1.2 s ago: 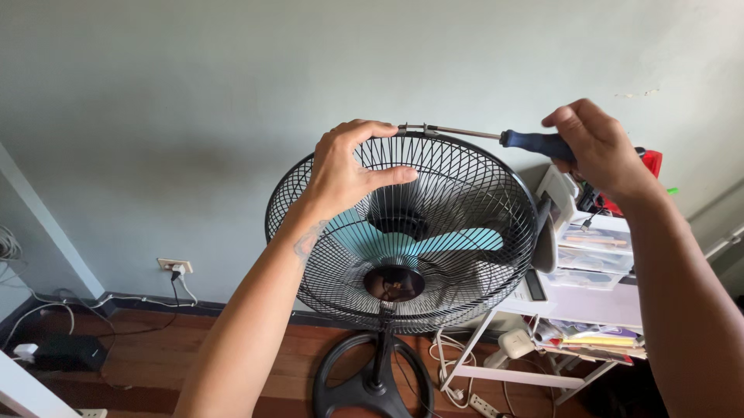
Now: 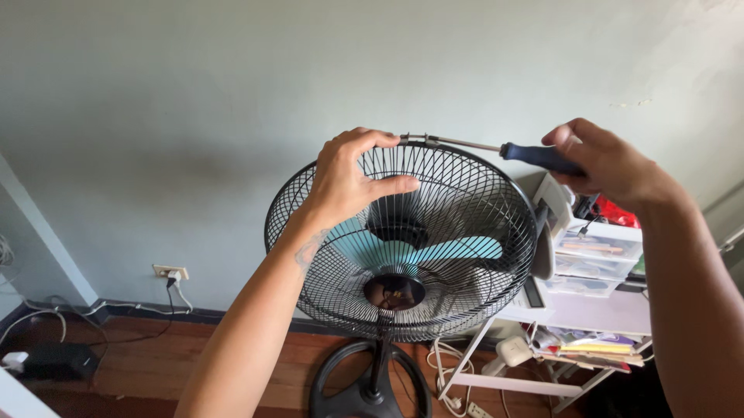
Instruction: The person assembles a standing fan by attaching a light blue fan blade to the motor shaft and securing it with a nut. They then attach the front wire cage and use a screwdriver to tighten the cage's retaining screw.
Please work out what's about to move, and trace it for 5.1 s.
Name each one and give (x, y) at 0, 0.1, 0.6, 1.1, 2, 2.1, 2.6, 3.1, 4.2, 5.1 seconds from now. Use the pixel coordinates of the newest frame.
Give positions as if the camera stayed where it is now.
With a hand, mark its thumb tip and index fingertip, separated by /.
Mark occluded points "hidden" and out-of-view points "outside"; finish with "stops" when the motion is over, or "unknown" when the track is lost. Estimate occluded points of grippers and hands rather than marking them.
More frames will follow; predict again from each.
blue-handled screwdriver: (525, 154) (529, 154) (522, 153) (530, 146) (526, 147) (523, 163) (530, 138) (530, 138) (530, 143) (525, 155)
right hand: (554, 142)/(546, 151) (544, 167)/(557, 146) (541, 145)/(546, 153) (535, 158)/(551, 137) (539, 155)/(542, 138) (538, 169)/(538, 146) (544, 145)/(547, 122) (536, 151)/(547, 131) (533, 154)/(537, 131) (532, 155)/(529, 149)

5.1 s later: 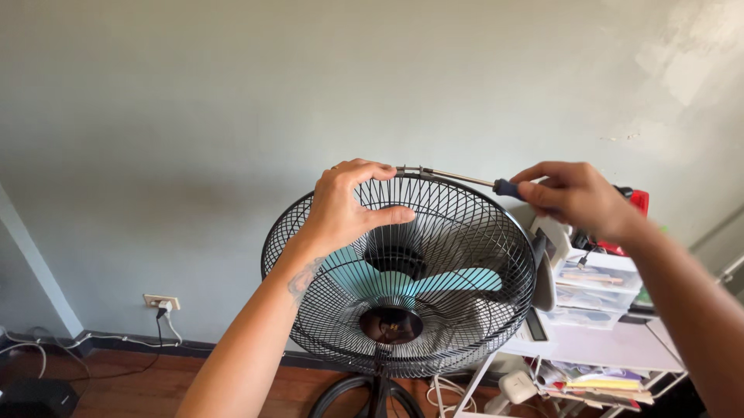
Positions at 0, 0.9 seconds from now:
right hand: (522, 190)/(519, 185) (524, 196)/(539, 173)

